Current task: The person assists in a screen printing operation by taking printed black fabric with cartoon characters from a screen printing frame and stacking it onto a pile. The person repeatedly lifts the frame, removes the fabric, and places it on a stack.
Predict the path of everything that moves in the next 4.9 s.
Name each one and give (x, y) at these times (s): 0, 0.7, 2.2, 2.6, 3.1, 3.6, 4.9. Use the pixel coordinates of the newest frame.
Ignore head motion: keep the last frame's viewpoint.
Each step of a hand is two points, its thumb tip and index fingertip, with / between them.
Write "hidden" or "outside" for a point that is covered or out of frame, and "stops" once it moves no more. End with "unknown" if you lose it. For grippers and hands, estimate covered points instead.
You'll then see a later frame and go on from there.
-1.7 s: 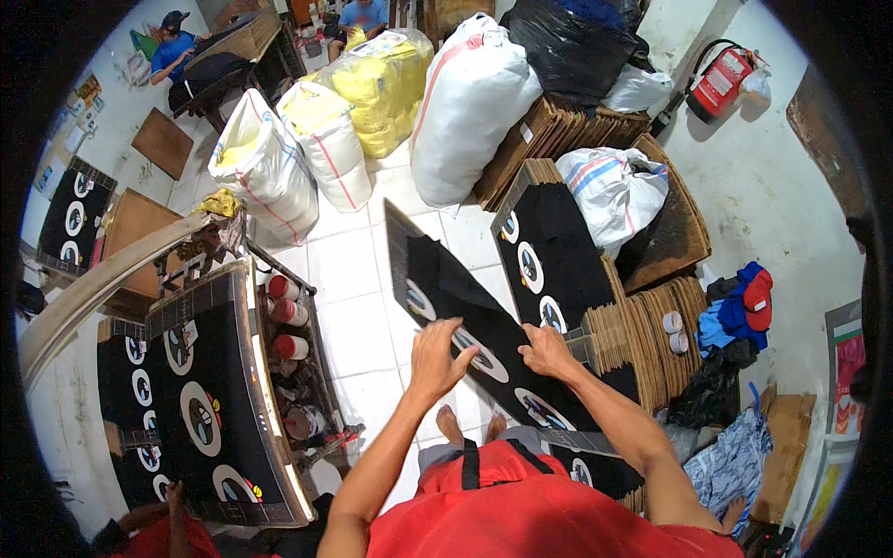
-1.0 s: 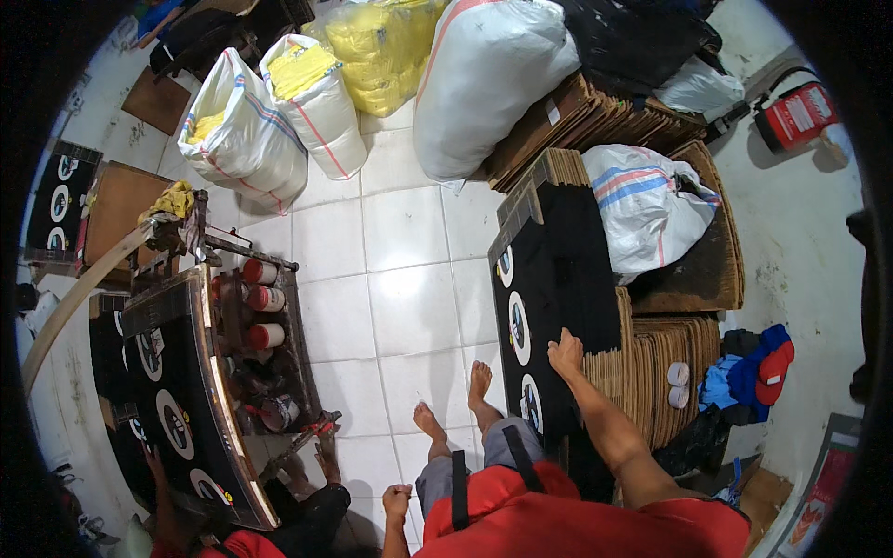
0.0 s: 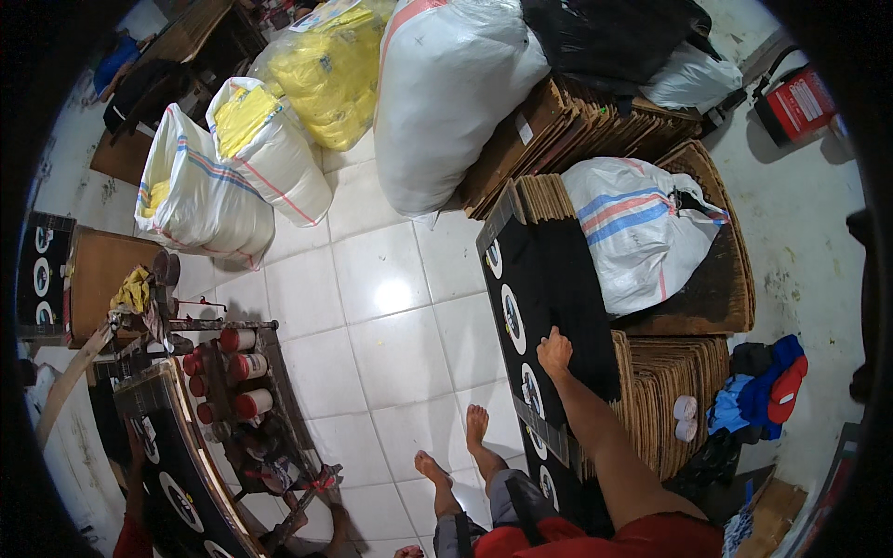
left hand: (413, 549)/(413, 551) (419, 541)/(419, 543) (361, 529)/(361, 529) (372, 514)/(372, 513) (395, 526)/(395, 526) outside outside/(437, 555)
right hand: (545, 340)/(554, 332) (562, 350)/(578, 336) (577, 441)/(582, 434) (551, 493)/(557, 488) (542, 495)/(545, 491) (433, 485)/(431, 481) outside

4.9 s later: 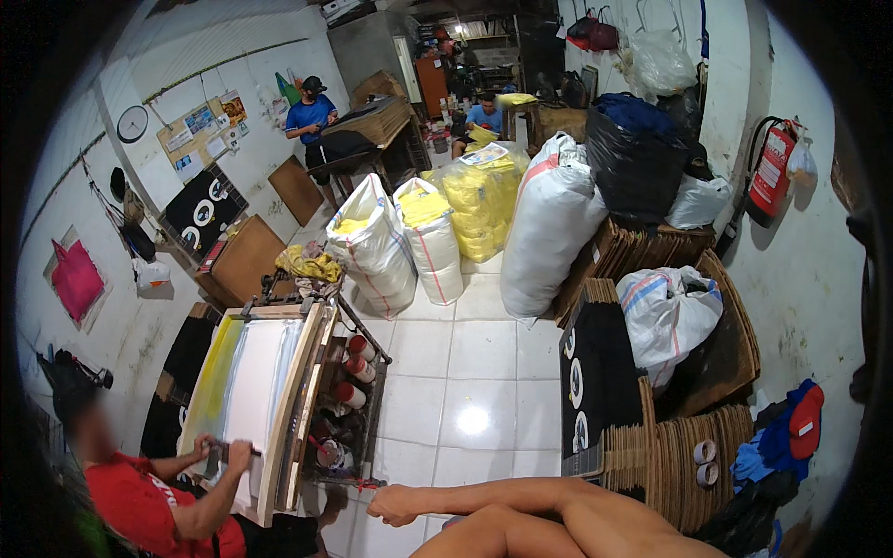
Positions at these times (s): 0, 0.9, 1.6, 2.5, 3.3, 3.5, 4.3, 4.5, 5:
left hand: (462, 515)/(460, 520) (515, 500)/(510, 507) (430, 510)/(432, 517) (456, 541)/(452, 545) (456, 535)/(453, 538) (457, 538)/(453, 542) stops
right hand: (390, 517)/(384, 513) (399, 508)/(396, 502) (576, 506)/(581, 505) (562, 487)/(561, 486) (572, 508)/(570, 510) (566, 500)/(564, 503) (570, 511)/(569, 510) (566, 509)/(566, 509) (564, 506)/(562, 507)

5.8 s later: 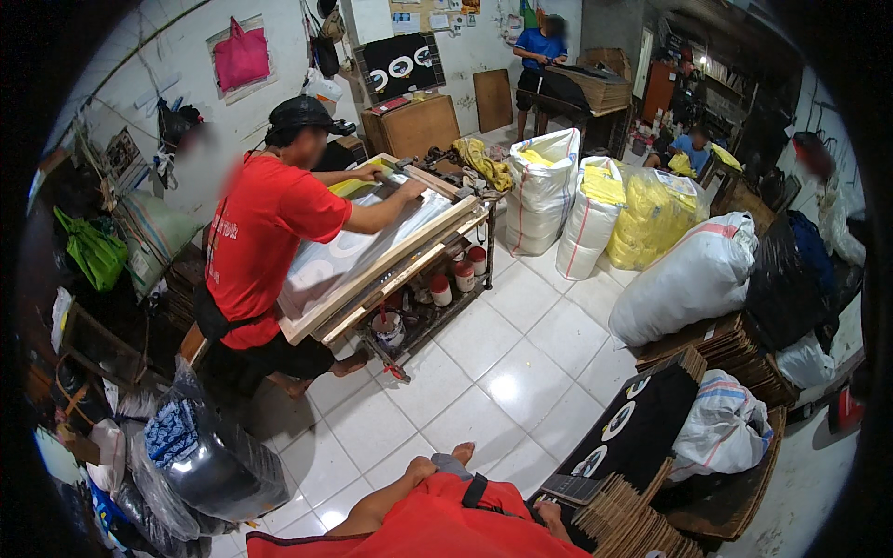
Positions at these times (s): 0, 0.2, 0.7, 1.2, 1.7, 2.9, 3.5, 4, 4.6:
left hand: (439, 469)/(430, 470) (439, 469)/(430, 471) (439, 470)/(430, 472) (439, 470)/(431, 472) (437, 469)/(430, 471) (359, 392)/(357, 395) (337, 373)/(336, 376) (326, 354)/(326, 357) (316, 350)/(314, 351)
right hand: (536, 507)/(534, 506) (535, 506)/(534, 507) (535, 509)/(535, 506) (536, 508)/(534, 507) (535, 505)/(531, 503) (516, 474)/(516, 478) (493, 447)/(489, 452) (494, 431)/(492, 430) (468, 416)/(469, 415)

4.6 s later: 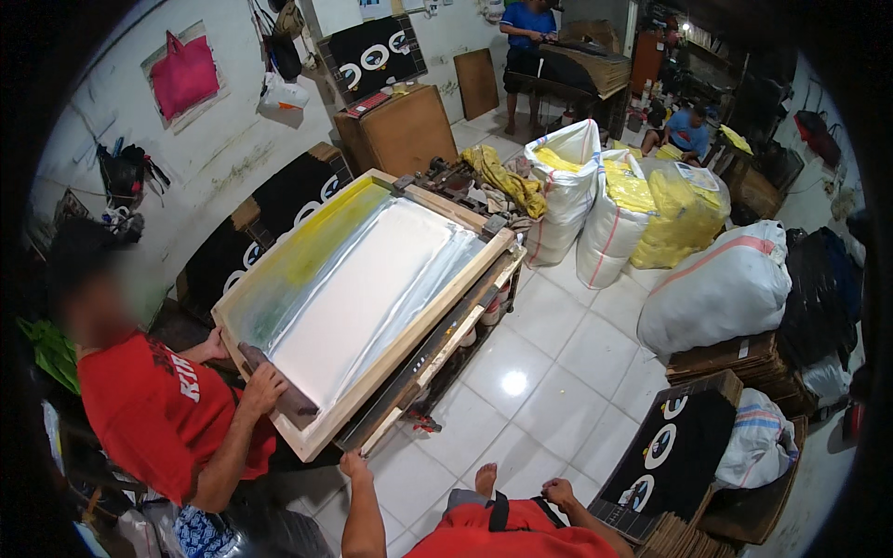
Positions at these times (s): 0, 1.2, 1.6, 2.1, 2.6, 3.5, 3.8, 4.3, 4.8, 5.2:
board with black cat-print fabric: (433, 360) (449, 384) (568, 453) (609, 484) (665, 497) (702, 506) (692, 504) (689, 504) (687, 499) (682, 499)
left hand: (357, 449)/(354, 449) (316, 488)/(309, 484) (413, 463)/(403, 448) (655, 353)/(593, 336) (802, 314)/(764, 313) (820, 301)/(796, 298) (806, 295)/(782, 296) (802, 296)/(786, 303) (797, 294)/(780, 298) (793, 292)/(776, 301)
right hand: (543, 489)/(542, 488) (518, 478)/(521, 464) outside outside outside outside outside outside outside outside

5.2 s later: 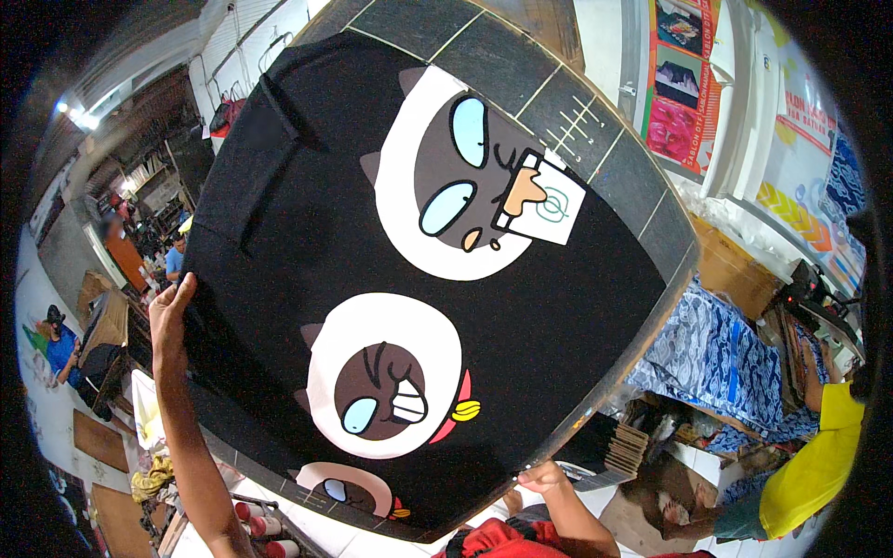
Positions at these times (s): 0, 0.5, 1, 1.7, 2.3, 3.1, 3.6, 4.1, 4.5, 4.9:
board with black cat-print fabric: (399, 349) (399, 355) (398, 362) (400, 366) (397, 375) (395, 383) (400, 376) (404, 367) (409, 360) (421, 349)
left hand: (190, 277)/(194, 293) (188, 283)/(190, 302) (187, 291)/(193, 306) (190, 291)/(192, 307) (189, 301)/(191, 317) (186, 309)/(193, 319) (188, 301)/(195, 311) (191, 291)/(200, 298) (194, 275)/(198, 290) (229, 231)/(233, 237)
right hand: (521, 477)/(512, 450) (523, 482)/(514, 454) (522, 485)/(516, 460) (520, 491)/(516, 473) (520, 497)/(516, 473) (521, 506)/(513, 480) (521, 501)/(516, 474) (522, 494)/(516, 467) (526, 485)/(524, 464) (551, 465)/(547, 426)

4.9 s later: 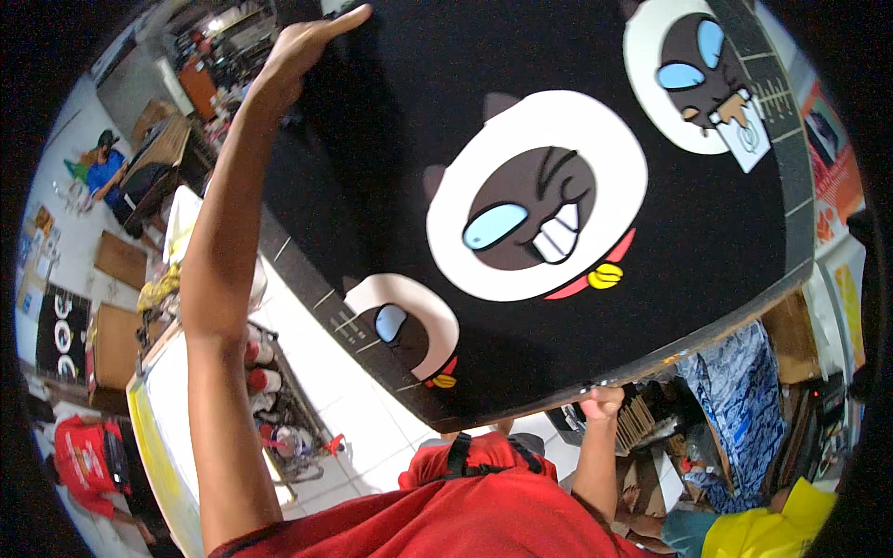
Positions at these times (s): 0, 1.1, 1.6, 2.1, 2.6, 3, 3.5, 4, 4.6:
board with black cat-print fabric: (533, 198) (563, 227) (577, 277) (486, 327) (506, 360) (537, 361) (547, 353) stops
left hand: (368, 12)/(357, 33) (438, 22)/(413, 41) (521, 109)/(485, 110) (526, 346)/(516, 328) (465, 419)/(453, 406) (448, 498)/(434, 500) (452, 475)/(441, 479) (453, 478)/(444, 483) (452, 468)/(445, 473)
right hand: (595, 396)/(602, 353) (564, 397)/(571, 366) (534, 432)/(531, 419) (538, 357)/(535, 350) (530, 384)/(531, 375) (554, 382)/(555, 376) (565, 371)/(565, 367) (568, 367)/(569, 363) (576, 367)/(576, 365)

